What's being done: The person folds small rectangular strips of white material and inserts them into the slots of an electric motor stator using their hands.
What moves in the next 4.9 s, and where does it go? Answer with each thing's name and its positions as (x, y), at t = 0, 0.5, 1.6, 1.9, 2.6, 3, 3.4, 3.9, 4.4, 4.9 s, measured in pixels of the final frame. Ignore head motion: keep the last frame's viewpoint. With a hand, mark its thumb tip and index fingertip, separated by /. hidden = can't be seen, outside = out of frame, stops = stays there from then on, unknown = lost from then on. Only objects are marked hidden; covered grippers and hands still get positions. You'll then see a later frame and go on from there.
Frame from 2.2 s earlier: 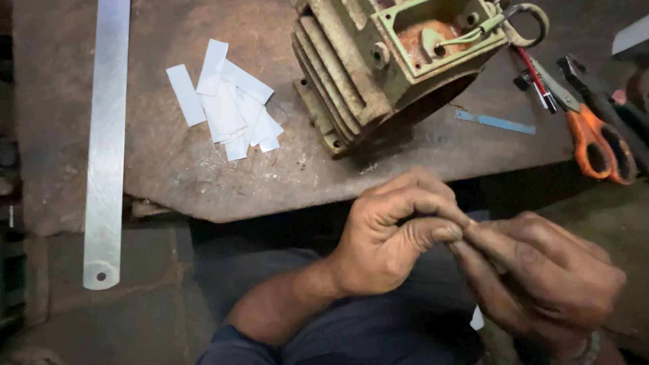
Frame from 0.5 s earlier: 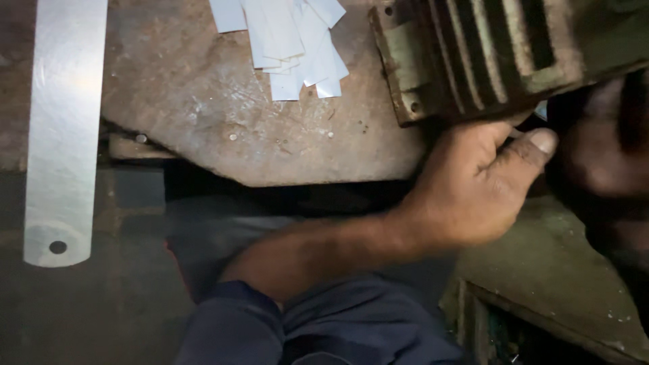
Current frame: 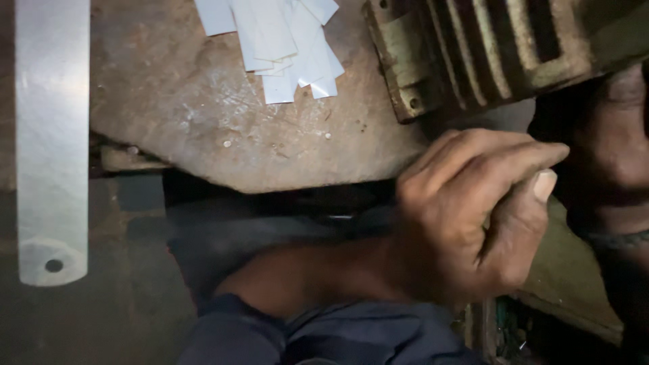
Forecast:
left hand: (533, 170)/(545, 136) (481, 112)/(475, 87) (486, 108)/(481, 85) (490, 107)/(480, 84) (488, 109)/(481, 80) (476, 113)/(472, 79) (483, 110)/(475, 79) (475, 111)/(467, 85) (493, 115)/(489, 80) (473, 132)/(463, 86)
right hand: (567, 56)/(594, 14) (553, 77)/(573, 37) (552, 62)/(567, 35) (548, 63)/(567, 36) (541, 92)/(560, 68) (547, 95)/(568, 73) (546, 87)/(565, 61) (555, 87)/(571, 56) (570, 93)/(643, 73) (584, 67)/outside

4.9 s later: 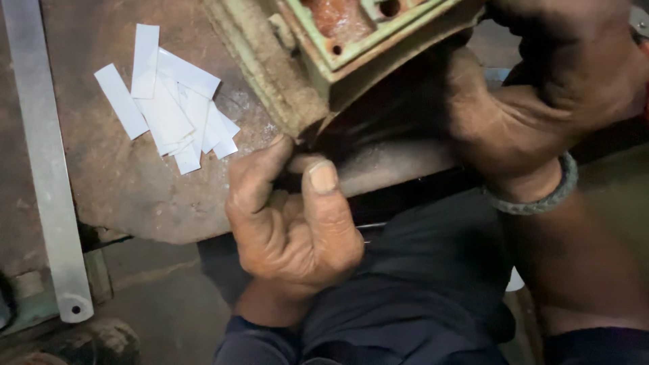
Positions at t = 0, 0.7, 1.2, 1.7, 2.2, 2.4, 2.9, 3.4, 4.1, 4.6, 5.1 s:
white rectangular insulation strip: (122, 101) (122, 101) (122, 101) (122, 101) (122, 101) (122, 101) (126, 164) (130, 230) (362, 284) (383, 283) (388, 314)
left hand: (319, 172)/(276, 144) (317, 172)/(270, 144) (319, 174)/(271, 150) (175, 234)/(147, 218) (106, 204)/(68, 186) (97, 194)/(55, 157) (140, 171)/(84, 114) (187, 290)/(140, 263) (362, 358)/outside (407, 345)/(395, 320) (397, 337)/(393, 333)
right hand: (446, 52)/(489, 1) (449, 25)/outside (448, 18)/outside (489, 56)/outside (509, 105)/(519, 77) (478, 110)/(488, 87) (471, 119)/(478, 97) (460, 115)/(469, 94) (377, 308)/(355, 267) (417, 285)/(406, 245) (411, 324)/(400, 306)

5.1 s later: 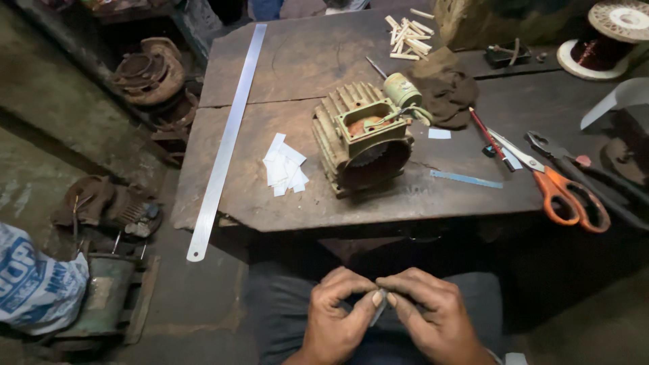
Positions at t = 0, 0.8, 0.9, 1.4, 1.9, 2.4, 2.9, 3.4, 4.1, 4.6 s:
white rectangular insulation strip: (379, 307) (381, 301) (380, 301) (373, 309) (368, 318) (357, 350) outside (369, 339) (382, 361) (388, 341)
left hand: (379, 294)/(376, 292) (371, 295)/(367, 293) (371, 296)/(367, 294) (360, 307)/(356, 303) (354, 316)/(352, 315) (350, 326)/(352, 326) (343, 327)/(346, 328) (359, 318)/(355, 328) (372, 328)/(371, 339) (377, 330)/(372, 336)
right hand: (391, 299)/(385, 283) (383, 296)/(382, 281) (380, 296)/(381, 282) (372, 305)/(372, 293) (363, 317)/(367, 303) (354, 332)/(355, 318) (361, 347)/(358, 326) (364, 332)/(371, 323) (391, 336)/(391, 343) (390, 328)/(392, 336)

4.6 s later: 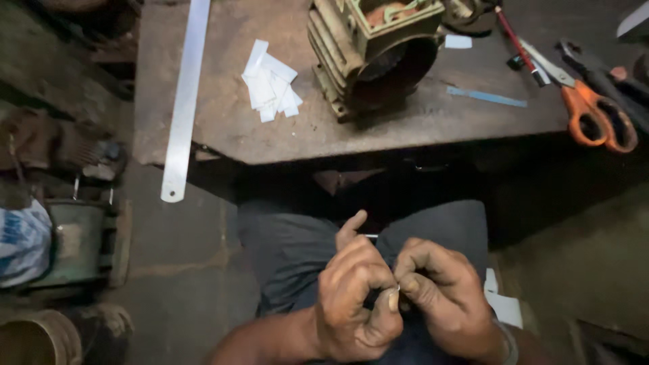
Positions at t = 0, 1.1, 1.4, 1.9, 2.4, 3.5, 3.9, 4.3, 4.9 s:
white rectangular insulation strip: (398, 289) (395, 245) (395, 248) (394, 272) (391, 276) (374, 349) (380, 311) (387, 307) (392, 301)
left hand: (394, 287)/(388, 292) (388, 260)/(389, 251) (394, 268)/(392, 263) (388, 279)/(387, 273) (388, 283)/(386, 279) (377, 320)/(373, 318) (366, 306)/(366, 307) (374, 300)/(369, 309) (388, 289)/(387, 294)
right hand: (403, 278)/(403, 285) (405, 251)/(406, 234) (409, 266)/(404, 250) (402, 279)/(405, 264) (399, 285)/(402, 270) (397, 324)/(391, 307) (390, 308)/(390, 294) (397, 293)/(401, 287) (409, 286)/(400, 294)

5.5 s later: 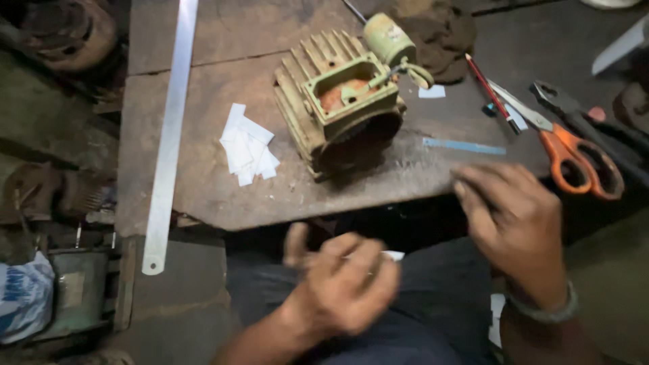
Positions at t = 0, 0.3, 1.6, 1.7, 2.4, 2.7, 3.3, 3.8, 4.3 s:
white rectangular insulation strip: (391, 255) (373, 185) (394, 166) (390, 165) (389, 165) (384, 166) (393, 170) (394, 179) (405, 195)
blue hacksaw blade piece: (464, 146) (424, 154) (410, 172) (408, 171) (406, 162) (403, 171) (412, 173) hidden hidden
left hand: (389, 270)/(390, 266) (413, 208)/(414, 197) (404, 186)/(400, 168) (404, 186)/(404, 166) (396, 180)/(398, 166) (394, 179)/(394, 166) (398, 191)/(400, 171) (412, 200)/(405, 184) (388, 190)/(391, 181)
right hand: (460, 192)/(461, 172) (433, 189)/(433, 156) (428, 177)/(420, 159) (429, 176)/(419, 155) (426, 171)/(413, 150) (429, 178)/(413, 159) (431, 181)/(416, 159) (465, 182)/(467, 173) (410, 202)/(417, 189)

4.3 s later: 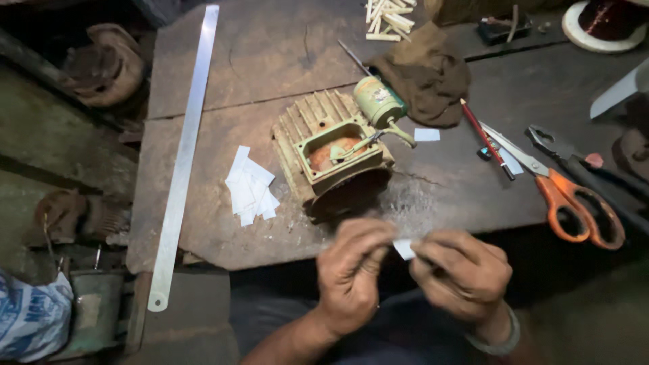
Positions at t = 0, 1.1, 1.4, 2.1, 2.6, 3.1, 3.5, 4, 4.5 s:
white rectangular insulation strip: (405, 248) (389, 203) (388, 201) (387, 197) (387, 197) (389, 200) (393, 211) (409, 238) (386, 353)
blue hacksaw blade piece: hidden (409, 211) (411, 211) (408, 210) (408, 215) (407, 221) (450, 173) stops
left hand: (385, 246)/(387, 237) (404, 243)/(394, 205) (395, 243)/(403, 206) (388, 233)/(398, 200) (387, 234)/(397, 198) (389, 239)/(399, 203) (405, 243)/(400, 220) (411, 260)/(417, 240) (416, 364)/(415, 357)
right hand: (412, 252)/(418, 240) (428, 220)/(412, 200) (431, 217)/(415, 194) (433, 217)/(417, 192) (435, 219)/(418, 197) (430, 223)/(417, 204) (451, 223)/(454, 204) (446, 276)/(454, 269) (423, 340)/(427, 336)

